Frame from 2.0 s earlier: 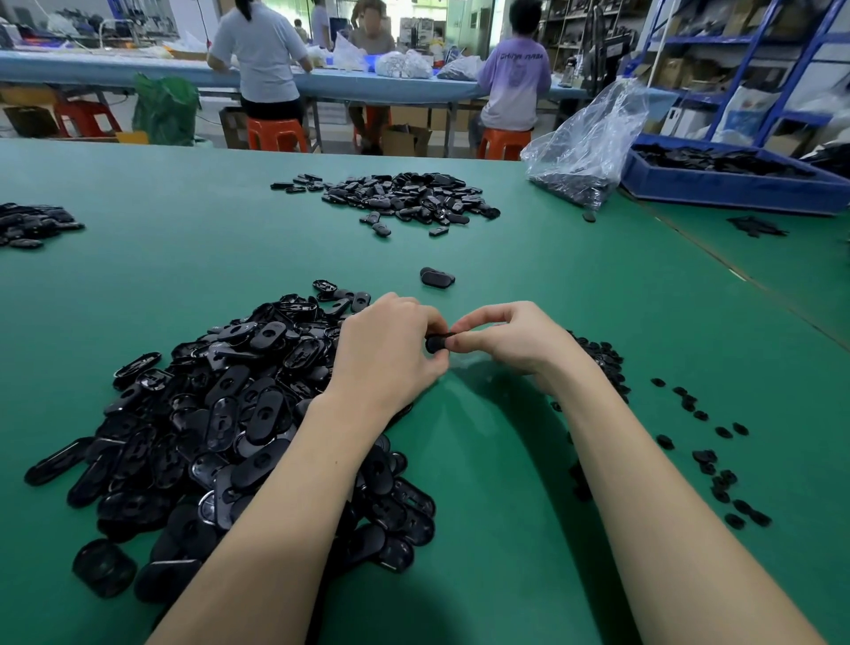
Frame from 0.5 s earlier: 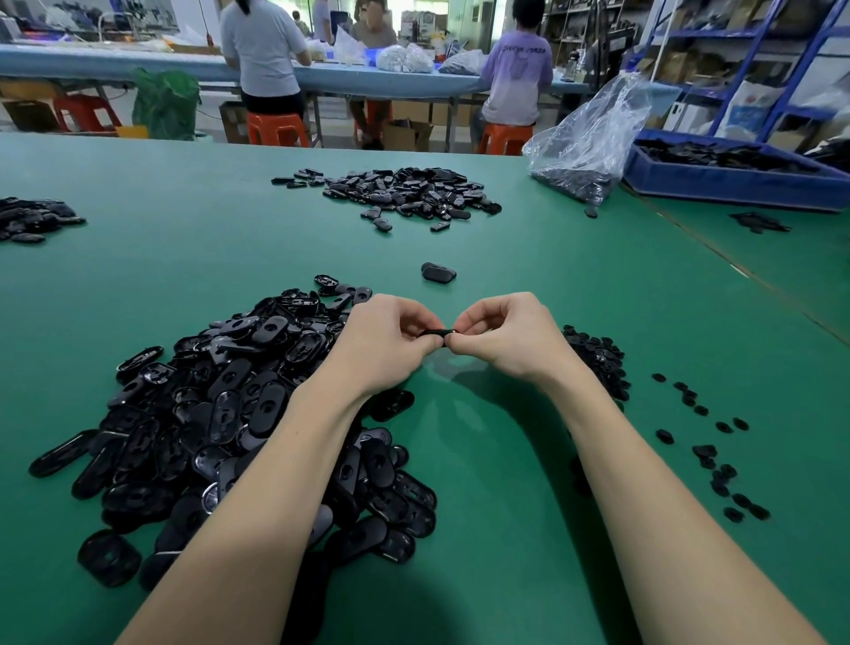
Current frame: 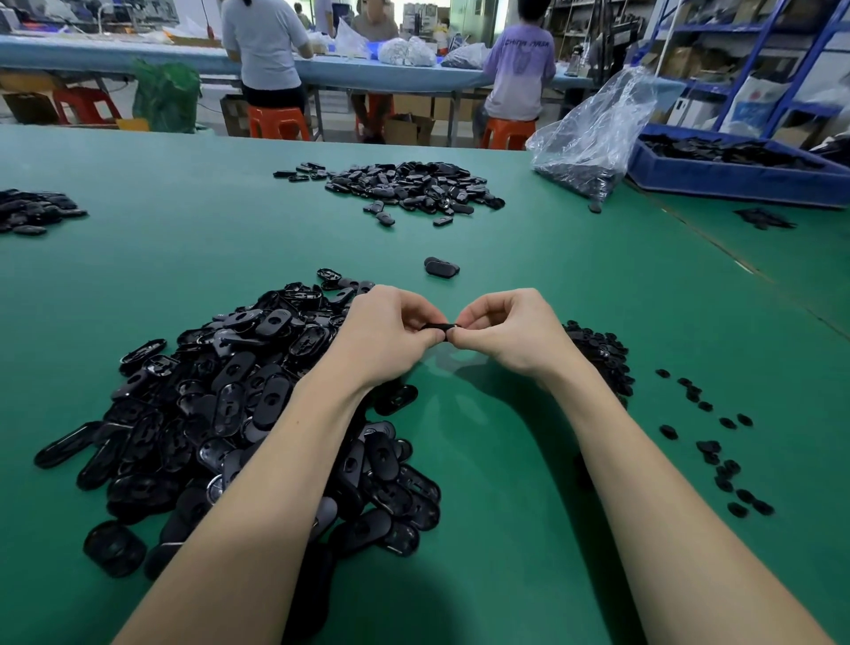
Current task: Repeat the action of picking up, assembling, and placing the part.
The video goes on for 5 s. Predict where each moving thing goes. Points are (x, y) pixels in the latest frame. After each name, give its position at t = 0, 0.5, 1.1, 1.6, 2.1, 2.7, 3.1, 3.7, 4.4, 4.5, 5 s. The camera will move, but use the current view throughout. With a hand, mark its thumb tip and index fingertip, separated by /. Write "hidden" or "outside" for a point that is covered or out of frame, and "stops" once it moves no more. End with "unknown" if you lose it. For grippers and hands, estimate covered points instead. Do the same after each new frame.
black oval plastic shell: (440, 326) (441, 295) (443, 287) stops
black oval plastic shell: hidden hidden hidden (421, 323) (451, 333) (456, 345) (454, 343) (446, 341) (456, 325) (467, 324) (467, 324)
left hand: (443, 332)/(447, 328) (412, 319)/(408, 297) (409, 321)/(411, 308) (415, 324)/(406, 317) (459, 329)/(460, 311) (465, 346)/(463, 332) (464, 344)/(459, 333) (456, 341)/(450, 329) (472, 337)/(455, 317) (476, 347)/(467, 311) (472, 335)/(465, 305)
right hand: (449, 334)/(461, 333) (444, 291)/(454, 290) (437, 301)/(398, 293) (432, 321)/(427, 315) (459, 318)/(471, 314) (547, 298)/(541, 323) (514, 306)/(505, 316) (497, 317)/(490, 319) (465, 317)/(466, 317) stops

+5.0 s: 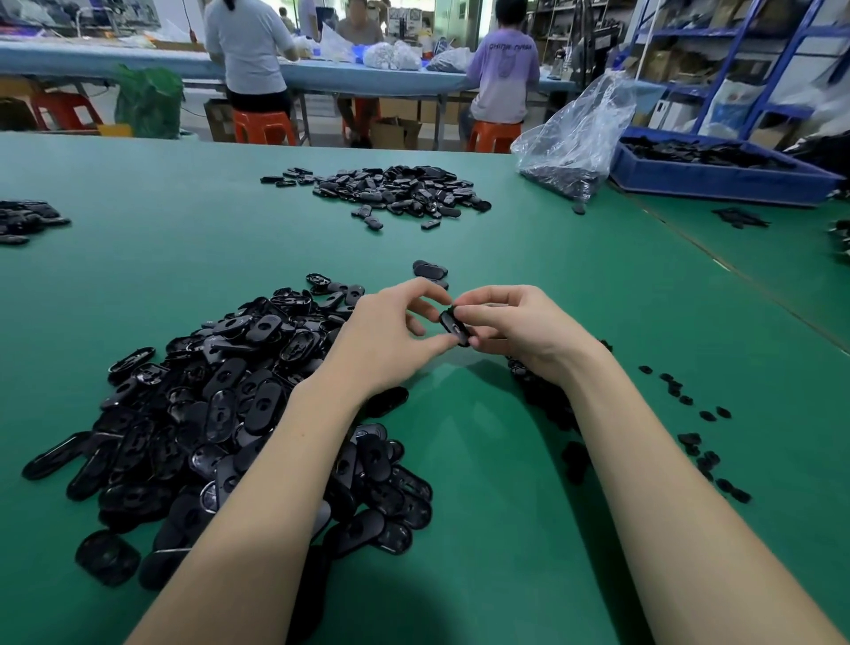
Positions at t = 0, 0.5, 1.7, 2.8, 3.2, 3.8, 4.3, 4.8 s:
black oval plastic shell: (456, 326) (449, 332) (437, 322) (433, 323) (435, 322) (439, 280) (432, 269) (434, 269)
left hand: (460, 336)/(453, 308) (461, 334)/(439, 324) (434, 323)/(432, 321) (436, 325)/(434, 327) (436, 324)/(433, 327) (412, 333)/(406, 321) (407, 346)/(402, 323) (404, 351)/(397, 322)
right hand: (455, 317)/(453, 312) (452, 311)/(452, 314) (442, 324)/(452, 321) (442, 330)/(454, 328) (444, 329)/(456, 327) (444, 288)/(448, 278) (436, 276)/(440, 267) (413, 323)/(404, 322)

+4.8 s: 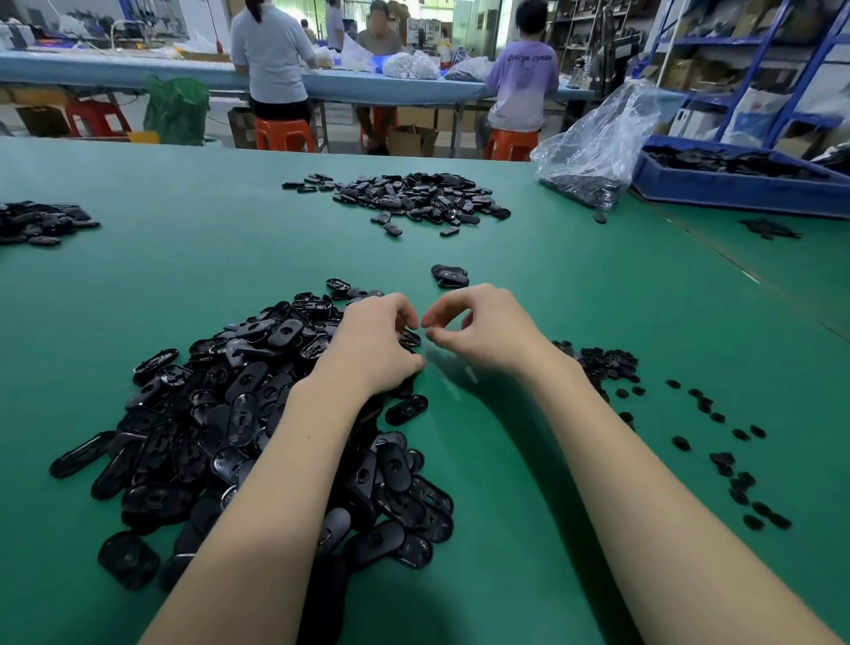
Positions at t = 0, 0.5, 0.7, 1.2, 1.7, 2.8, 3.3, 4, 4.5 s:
black oval plastic shell: hidden (424, 321) (440, 323) (465, 325) (461, 333) (458, 331) (454, 327) (444, 325) (439, 325)
left hand: (424, 358)/(417, 329) (425, 294)/(426, 301) (430, 299)/(433, 305) (458, 339)/(456, 318) (454, 343)/(452, 327) (457, 344)/(452, 327) (457, 339)/(452, 321) (436, 329)/(440, 320) (444, 330)/(443, 321)
right hand: (433, 330)/(424, 329) (459, 321)/(455, 321) (455, 327)/(452, 331) (480, 319)/(477, 325) (525, 333)/(522, 334) (471, 326)/(468, 329) (460, 324)/(464, 322) (450, 329)/(459, 326) (447, 329)/(457, 333)

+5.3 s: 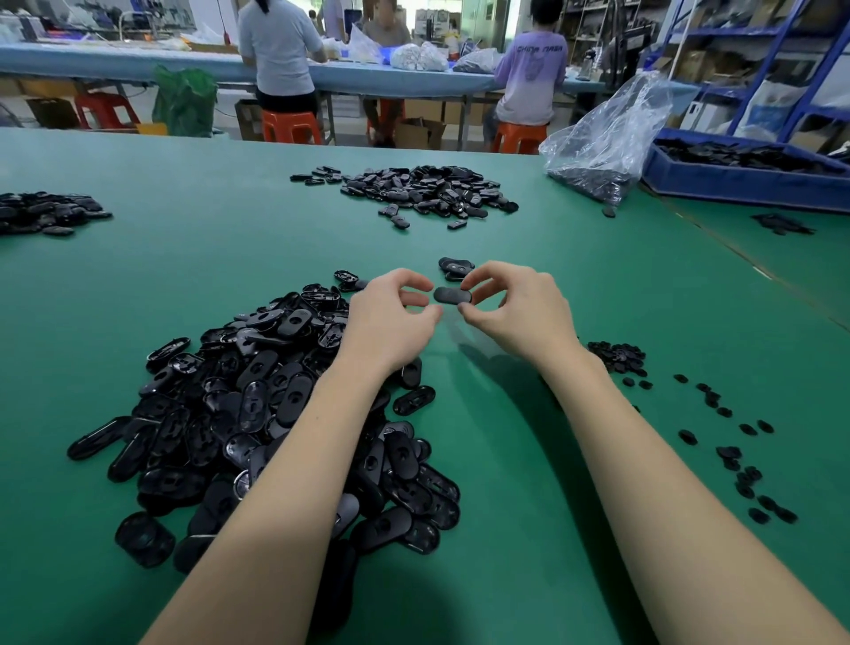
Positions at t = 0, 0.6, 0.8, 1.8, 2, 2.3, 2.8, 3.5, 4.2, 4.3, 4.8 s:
black oval plastic shell: (452, 295) (461, 271) stops
black oval plastic shell: hidden hidden hidden (453, 321) (462, 317) (461, 314) (460, 300) (453, 299) (455, 304) (455, 301) (446, 302)
small black round insert: hidden hidden hidden (520, 326) (516, 317) (511, 304) hidden hidden hidden hidden hidden
left hand: (437, 304)/(436, 288) (399, 315)/(425, 308) (398, 322)/(427, 299) (447, 304)/(463, 294) (439, 316)/(460, 300) (446, 323)/(452, 303) (462, 319)/(450, 301) (446, 311)/(448, 285) (455, 319)/(453, 295) (453, 317)/(451, 293) (442, 314)/(436, 297)
right hand: (460, 302)/(463, 288) (476, 275)/(471, 260) (482, 282)/(478, 267) (534, 316)/(523, 311) (525, 322)/(517, 319) (513, 297)/(509, 305) (464, 294)/(470, 299) (467, 291)/(470, 286) (459, 306)/(468, 303) (458, 300)/(471, 300) (457, 304)/(466, 307)

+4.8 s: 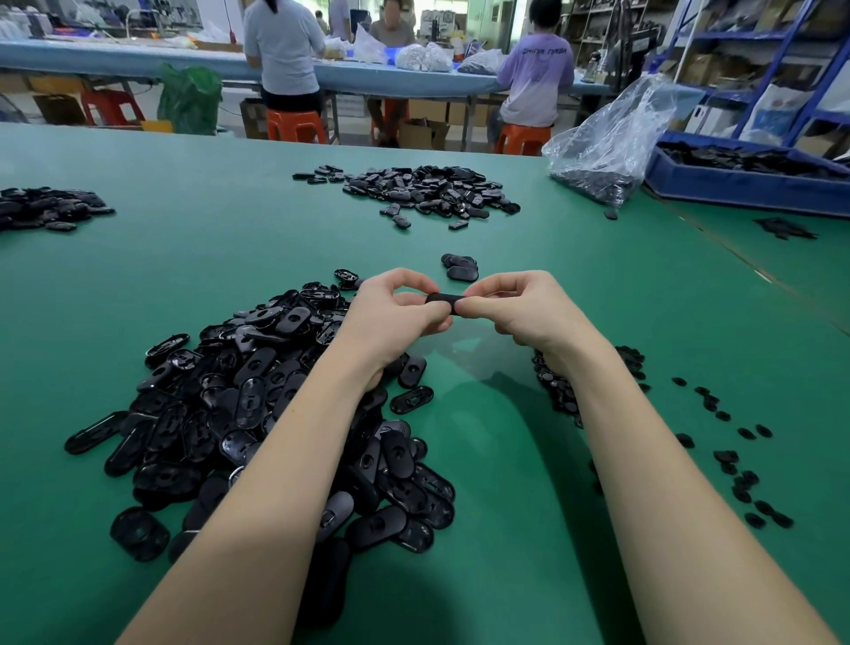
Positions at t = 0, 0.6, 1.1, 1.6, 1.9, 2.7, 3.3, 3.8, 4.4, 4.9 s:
right hand: (456, 304)/(465, 307) (453, 312)/(463, 312) (466, 311)/(466, 296) (453, 305)/(457, 301) (457, 308)/(456, 303) (465, 300)/(467, 302) (457, 307)/(467, 307) (464, 297)/(467, 301) (468, 291)/(458, 292) (468, 299)/(468, 300)

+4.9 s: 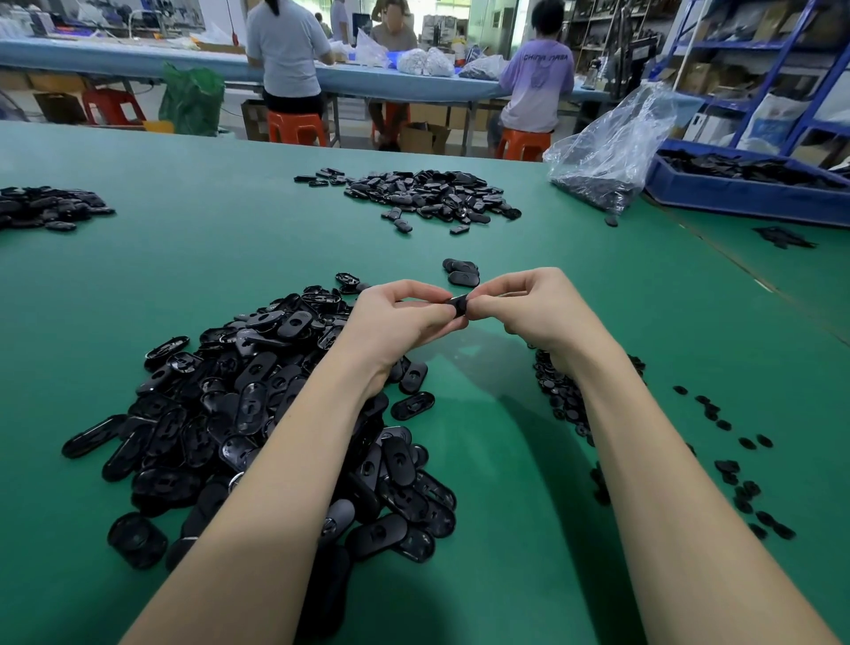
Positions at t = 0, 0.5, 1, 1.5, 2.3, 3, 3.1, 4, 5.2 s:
black oval plastic shell: (457, 306) (460, 311) (452, 311) (449, 312) (472, 278) (476, 286) stops
left hand: (452, 319)/(448, 305) (447, 320)/(448, 309) (447, 323)/(447, 312) (451, 324)/(445, 311) (422, 329)/(431, 329) (432, 367)/(423, 361) (432, 364)/(431, 357) (452, 332)/(447, 320) (448, 324)/(454, 306)
right hand: (470, 305)/(470, 306) (458, 311)/(474, 309) (459, 318)/(468, 318) (457, 320)/(473, 320) (479, 281)/(481, 272) (486, 321)/(483, 326) (493, 318)/(491, 323) (509, 324)/(509, 324) (474, 311)/(478, 311)

